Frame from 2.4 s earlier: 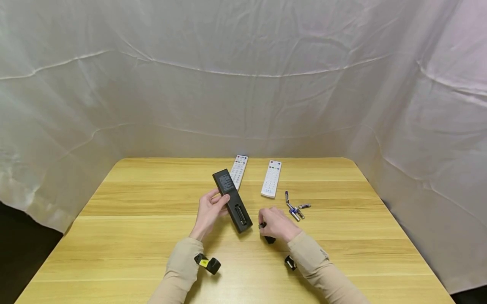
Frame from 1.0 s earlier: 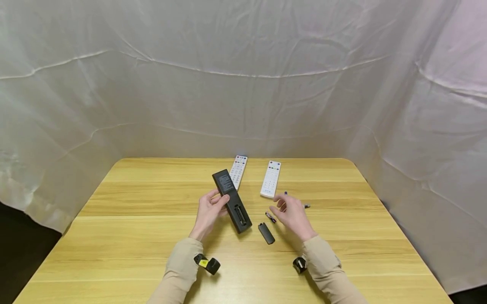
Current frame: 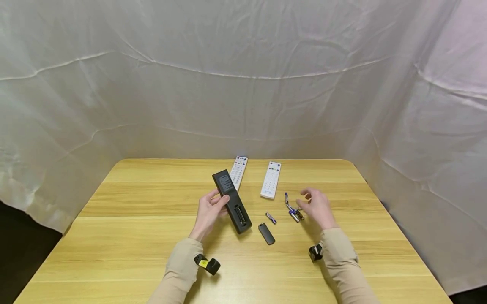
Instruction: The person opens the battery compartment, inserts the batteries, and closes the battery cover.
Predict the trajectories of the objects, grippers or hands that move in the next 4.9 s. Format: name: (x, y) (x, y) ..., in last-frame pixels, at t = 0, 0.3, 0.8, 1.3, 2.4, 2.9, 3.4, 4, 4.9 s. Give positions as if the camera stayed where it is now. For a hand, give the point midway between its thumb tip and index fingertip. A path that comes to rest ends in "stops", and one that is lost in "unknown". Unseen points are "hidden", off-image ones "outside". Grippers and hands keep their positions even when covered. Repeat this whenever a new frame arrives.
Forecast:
blue and silver battery: hidden hidden hidden hidden (305, 207) (305, 204) (304, 195) (299, 193) (280, 197)
right hand: (300, 198) (305, 202) (303, 204) (301, 205) (303, 211) (305, 208) (303, 196) (297, 193) (279, 196)

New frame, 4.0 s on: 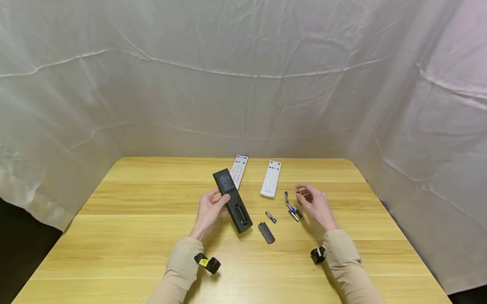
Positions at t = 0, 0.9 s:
blue and silver battery: (299, 193) (280, 196)
right hand: (297, 192) (279, 195)

